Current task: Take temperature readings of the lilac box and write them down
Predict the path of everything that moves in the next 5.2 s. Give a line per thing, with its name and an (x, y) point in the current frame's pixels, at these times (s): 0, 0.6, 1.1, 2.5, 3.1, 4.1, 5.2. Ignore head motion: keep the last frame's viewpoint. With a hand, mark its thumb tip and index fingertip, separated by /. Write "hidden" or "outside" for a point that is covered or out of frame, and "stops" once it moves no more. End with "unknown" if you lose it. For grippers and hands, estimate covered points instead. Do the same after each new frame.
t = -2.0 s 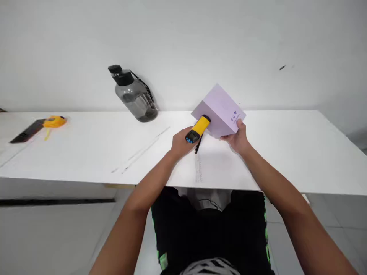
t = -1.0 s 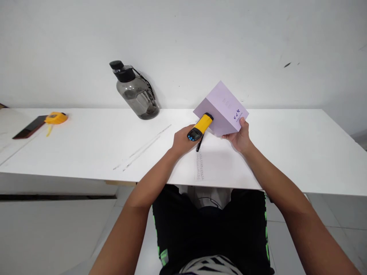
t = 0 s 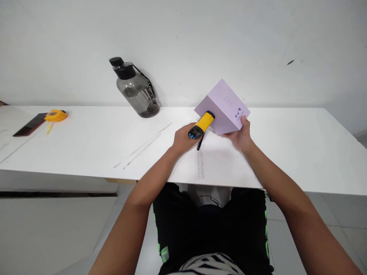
lilac box: (222, 107) (222, 107) (222, 107) (224, 108) (236, 110) stops
yellow infrared thermometer: (201, 125) (201, 125) (202, 125) (201, 126) (191, 119) (189, 116) (189, 117)
black pen: (201, 141) (201, 141) (201, 141) (201, 141) (201, 141) (201, 141) (213, 128)
left hand: (200, 135)/(198, 127) (199, 135)/(199, 127) (199, 135)/(199, 127) (198, 135)/(198, 127) (198, 127)/(193, 128) (197, 124)/(194, 121) (197, 124)/(194, 121)
right hand: (245, 115)/(228, 114) (244, 115)/(228, 114) (244, 115)/(228, 116) (244, 114)/(231, 114) (232, 120)/(252, 106) (225, 126)/(222, 115) (218, 131)/(214, 129)

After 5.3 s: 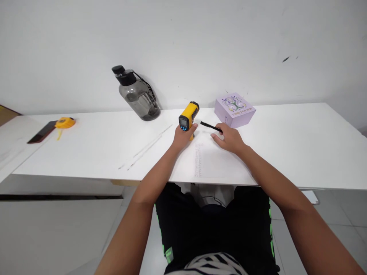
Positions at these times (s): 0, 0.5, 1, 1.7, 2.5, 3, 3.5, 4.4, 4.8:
black pen: (213, 128) (221, 144) (217, 140) (215, 141) (216, 140) stops
right hand: (213, 134)/(213, 130) (210, 135)/(201, 144) (201, 139)/(203, 148) (201, 140)/(208, 149) (202, 140)/(207, 149) (202, 138)/(205, 147) (203, 139)/(206, 148) (203, 140)/(204, 148) (206, 136)/(206, 145)

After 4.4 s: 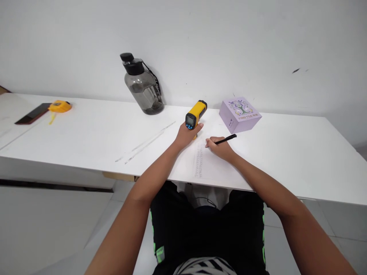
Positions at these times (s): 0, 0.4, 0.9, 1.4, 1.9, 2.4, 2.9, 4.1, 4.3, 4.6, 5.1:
lilac box: (240, 115) (240, 115) (240, 115) (240, 115) (239, 116) (238, 116) (235, 107) (228, 109) (228, 108) (228, 109) (238, 107)
yellow infrared thermometer: (196, 116) (195, 116) (194, 118) (195, 118) (194, 117) (194, 117) (202, 124) (203, 125) (204, 125) (204, 125) (189, 121)
black pen: (222, 141) (224, 141) (220, 145) (214, 144) (209, 146) stops
left hand: (202, 124)/(199, 122) (202, 125)/(199, 123) (202, 126)/(199, 123) (202, 125)/(200, 123) (201, 125)/(199, 121) (202, 125)/(200, 121) (205, 132)/(200, 131) (204, 133)/(200, 131) (204, 133)/(200, 130) (204, 133)/(201, 129) (195, 128)/(186, 119)
right hand: (207, 140)/(207, 149) (210, 136)/(209, 146) (219, 136)/(217, 136) (219, 140)/(212, 134) (239, 120)/(254, 111) (232, 128)/(248, 114) (261, 114)/(238, 111) (252, 115)/(235, 113) (253, 116)/(235, 112) (252, 116)/(236, 112) (259, 115)/(243, 114)

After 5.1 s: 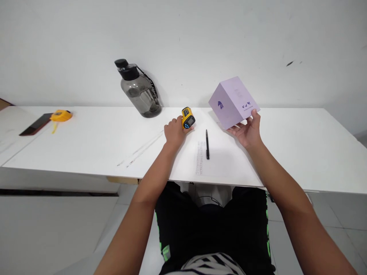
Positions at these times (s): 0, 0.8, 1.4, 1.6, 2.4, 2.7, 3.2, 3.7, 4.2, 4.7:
lilac box: (234, 103) (240, 109) stops
yellow infrared thermometer: (186, 121) (184, 123) (180, 127) stops
black pen: (208, 144) (208, 144) (208, 137) (214, 129) (220, 122) (221, 149) (222, 139) (218, 139) stops
left hand: (193, 127)/(183, 119) (194, 126)/(181, 117) (203, 137)/(205, 135) (204, 136)/(206, 131) (205, 141)/(204, 137) (205, 141)/(203, 137) (200, 137)/(202, 138) stops
right hand: (254, 109)/(239, 110) (229, 125)/(236, 109) (211, 137)/(211, 138) (224, 129)/(220, 130) (224, 127)/(222, 127) (212, 137)/(215, 144) (204, 138)/(210, 145) stops

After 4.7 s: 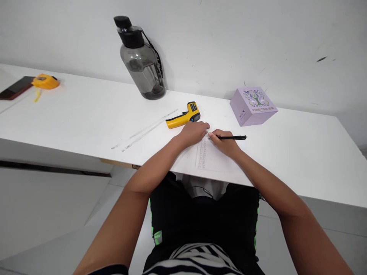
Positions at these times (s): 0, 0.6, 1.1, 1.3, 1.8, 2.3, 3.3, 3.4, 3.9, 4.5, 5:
lilac box: (253, 105) (253, 105) (253, 105) (253, 105) (253, 105) (253, 105) (253, 105) (253, 105) (253, 105) (252, 107) (247, 99)
yellow infrared thermometer: (185, 116) (185, 116) (185, 116) (185, 116) (185, 116) (185, 116) (185, 116) (189, 113) (189, 114) (191, 106) (206, 108)
black pen: (228, 137) (228, 137) (228, 137) (228, 137) (229, 136) (230, 135) (227, 144) (221, 144) (211, 141) stops
left hand: (205, 131)/(207, 130) (205, 131)/(207, 131) (205, 131)/(207, 130) (205, 131)/(207, 131) (206, 131)/(207, 132) (210, 133)/(209, 136) (196, 115)/(186, 100) (195, 123)/(181, 107) (192, 123)/(186, 112) (198, 107)/(192, 113) (208, 120)/(203, 112)
right hand: (209, 134)/(213, 142) (209, 134)/(213, 141) (209, 133)/(213, 142) (209, 133)/(212, 141) (209, 133)/(212, 140) (211, 132)/(214, 140) (214, 132)/(213, 132) (218, 132)/(214, 128) (228, 123)/(226, 116) (243, 117)/(269, 106) (275, 105)/(254, 104)

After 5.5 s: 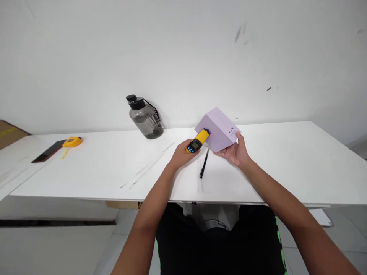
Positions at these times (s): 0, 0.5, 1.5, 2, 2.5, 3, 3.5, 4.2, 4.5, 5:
lilac box: (217, 130) (216, 130) (216, 131) (216, 131) (215, 132) (215, 131) (215, 131) (236, 129) stops
yellow infrared thermometer: (198, 141) (197, 141) (197, 142) (197, 142) (197, 142) (197, 142) (197, 142) (183, 143) (183, 144) (177, 145)
black pen: (204, 164) (204, 164) (204, 164) (204, 164) (204, 164) (204, 164) (204, 164) (204, 164) (204, 164) (198, 157)
left hand: (199, 151)/(197, 144) (199, 151)/(197, 144) (198, 151)/(197, 145) (197, 151)/(197, 146) (197, 151)/(196, 145) (196, 152)/(196, 145) (197, 151)/(197, 145) (189, 150)/(180, 143) (193, 149)/(182, 143) (200, 155)/(194, 142)
right hand: (237, 130)/(222, 133) (236, 131)/(222, 133) (234, 133)/(221, 135) (233, 133)/(221, 135) (233, 133)/(221, 135) (233, 132)/(221, 135) (232, 132)/(220, 136) (229, 138)/(247, 126) (223, 141)/(228, 128) (208, 155)/(207, 157)

